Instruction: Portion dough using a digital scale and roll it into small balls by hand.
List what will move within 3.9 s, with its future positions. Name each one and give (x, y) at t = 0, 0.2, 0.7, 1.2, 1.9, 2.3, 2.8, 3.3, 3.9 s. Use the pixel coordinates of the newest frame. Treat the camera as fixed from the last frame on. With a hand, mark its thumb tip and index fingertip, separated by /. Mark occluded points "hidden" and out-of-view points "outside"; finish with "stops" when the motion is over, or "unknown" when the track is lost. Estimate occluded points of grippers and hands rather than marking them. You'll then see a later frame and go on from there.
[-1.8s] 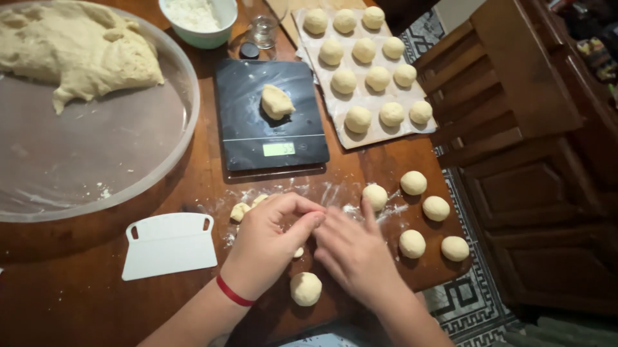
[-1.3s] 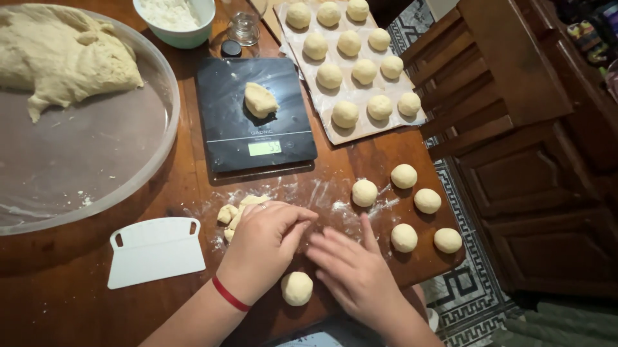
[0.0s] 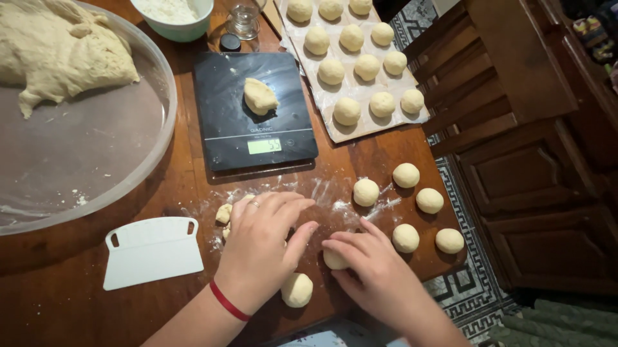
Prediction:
round dough ball: (336, 255) (355, 216) (374, 161) stops
round dough ball: (365, 192) (365, 192) (365, 191) (325, 232) (321, 227) (346, 180) stops
round dough ball: (296, 289) (296, 289) (296, 289) (296, 289) (296, 289) (296, 289) (306, 285) (314, 257) (323, 228)
left hand: (314, 225)/(313, 207) (314, 224)/(312, 208) (313, 224)/(313, 209) (310, 224)/(309, 209) (301, 218)/(303, 200) (267, 193)/(268, 175) (275, 200)/(278, 185) (277, 205)/(280, 188) (293, 214)/(294, 200)
right hand: (335, 267)/(325, 245) (353, 224)/(350, 205) (367, 187)/(369, 157) (318, 243)/(306, 217) (324, 239)/(309, 214) (313, 247)/(307, 222) (303, 300)/(298, 276) (286, 255)/(284, 218) (317, 233)/(310, 202)

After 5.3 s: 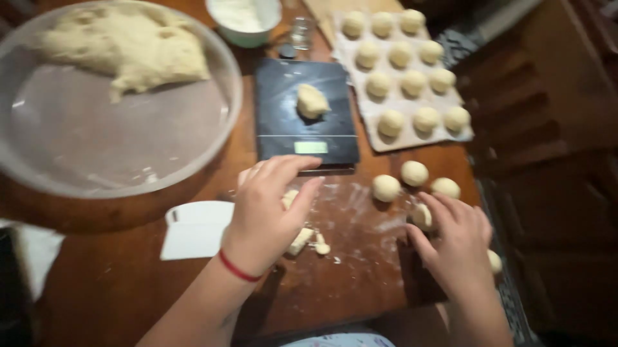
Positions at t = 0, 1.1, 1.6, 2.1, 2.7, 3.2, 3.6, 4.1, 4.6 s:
tiny pinch of dough: hidden hidden hidden (349, 95) (375, 150) (385, 147) (341, 176) hidden hidden
left hand: (317, 182)/(320, 166) (282, 170)/(286, 152) (316, 99)/(317, 89) (315, 97)/(313, 103) (320, 134)/(325, 104) (292, 167)/(296, 152) (287, 186)/(287, 175) (284, 194)/(280, 193) (292, 230)/(288, 223)
right hand: (408, 229)/(421, 196) (331, 112)/(336, 94) (323, 108)/(326, 97) (346, 100)/(347, 92) (388, 158)/(376, 149) (392, 156)/(388, 144) (352, 180)/(349, 177) (302, 230)/(305, 221) (325, 240)/(318, 231)

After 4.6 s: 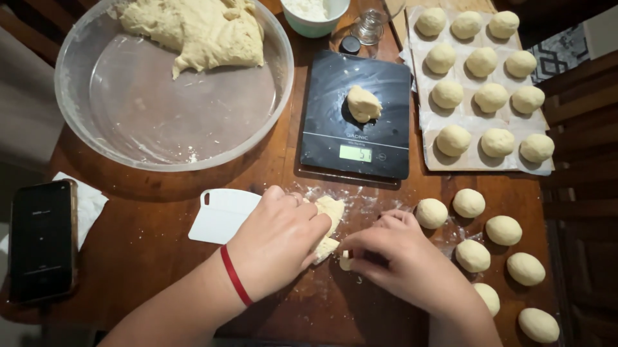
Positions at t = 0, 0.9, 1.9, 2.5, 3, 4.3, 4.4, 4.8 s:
rounded lump of dough: (363, 104) (363, 104) (363, 104) (363, 104) (361, 101) (389, 276) (374, 281) (436, 270)
wedge-shaped dough piece: (324, 249) (315, 220) (347, 226) (322, 210) (330, 211) (309, 183) (317, 188) (351, 166)
left hand: (316, 244)/(312, 236) (296, 217)/(313, 202) (342, 238)/(355, 216) (324, 219)/(322, 211) (325, 218)/(330, 210) (305, 192)/(315, 169) (310, 199)/(320, 170) (352, 176)/(356, 152)
right hand: (349, 265)/(342, 253) (371, 224)/(367, 203) (365, 235)/(355, 220) (380, 143)/(385, 114) (360, 97)/(359, 87) (390, 292)/(391, 278) (375, 303)/(381, 279) (430, 288)/(456, 268)

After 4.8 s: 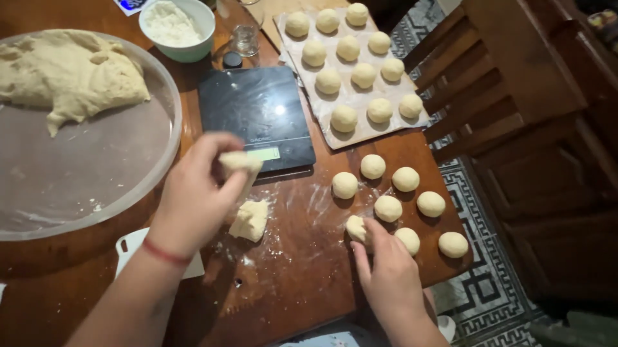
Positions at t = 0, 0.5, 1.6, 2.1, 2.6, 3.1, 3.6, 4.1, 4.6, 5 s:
rounded lump of dough: (358, 228) (321, 248) (323, 238) (330, 236) (338, 231) (324, 232) (316, 228) (309, 235) (311, 242) (330, 232)
wedge-shaped dough piece: (240, 162) (250, 72) (250, 109) stops
left hand: (245, 170)/(243, 149) (241, 77)/(241, 66) (324, 242)/(325, 231) (328, 232)/(328, 226) (320, 228)/(331, 214) (336, 246)/(339, 230) (333, 235)/(327, 224) (319, 232)/(317, 227) (322, 232)/(327, 216) (338, 244)/(332, 232)
right hand: (355, 244)/(368, 220) (323, 264)/(323, 243) (331, 257)/(329, 222) (337, 254)/(338, 220) (342, 254)/(347, 234) (322, 255)/(341, 235) (326, 257)/(328, 235) (307, 268)/(325, 258) (319, 276)/(319, 243) (338, 251)/(348, 223)

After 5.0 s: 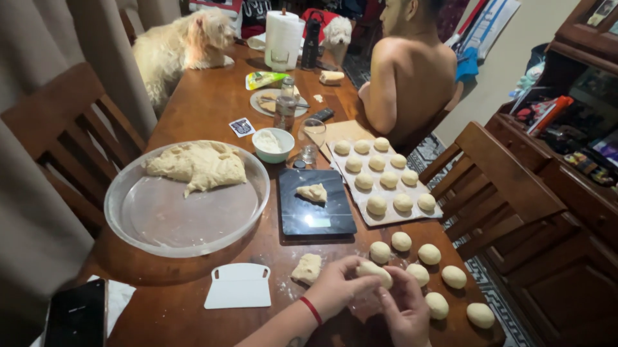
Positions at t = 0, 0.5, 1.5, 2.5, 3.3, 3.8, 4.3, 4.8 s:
left hand: (381, 280)/(376, 273) (384, 288)/(374, 265) (368, 263)/(375, 272) (370, 269)/(374, 271) (377, 285)/(363, 269) (380, 282)/(382, 279) (379, 276)/(376, 278) (381, 279)/(379, 285)
right hand: (380, 290)/(387, 269) (379, 292)/(377, 277) (381, 289)/(378, 271) (374, 295)/(377, 277) (393, 285)/(393, 273) (375, 297)/(389, 278) (376, 294)/(379, 278) (382, 290)/(378, 276)

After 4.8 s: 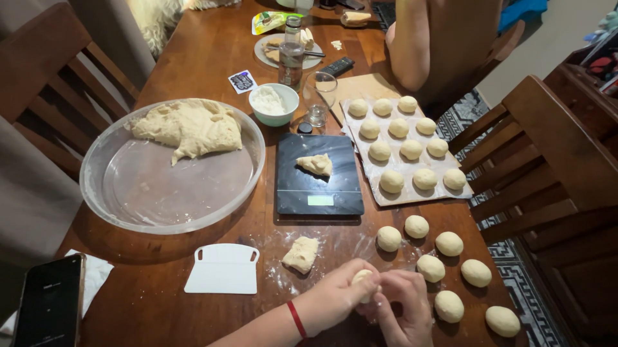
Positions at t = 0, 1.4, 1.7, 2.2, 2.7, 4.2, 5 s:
rounded lump of dough: (363, 282) (342, 269) (357, 289) (358, 292) (385, 290) (320, 275) (302, 297)
flat squarish dough piece: (301, 254) (301, 254) (301, 254) (301, 254) (301, 254) (270, 206) (253, 205)
left hand: (380, 280)/(378, 284) (349, 248)/(364, 252) (363, 264)/(371, 278) (383, 312)/(372, 227) (316, 238)/(334, 204) (289, 207)/(286, 182) (280, 206)/(276, 174)
right hand: (379, 296)/(376, 277) (376, 291)/(383, 281) (366, 299)/(373, 264) (375, 299)/(345, 287) (381, 304)/(393, 276) (318, 273)/(318, 248) (300, 317)/(295, 280)

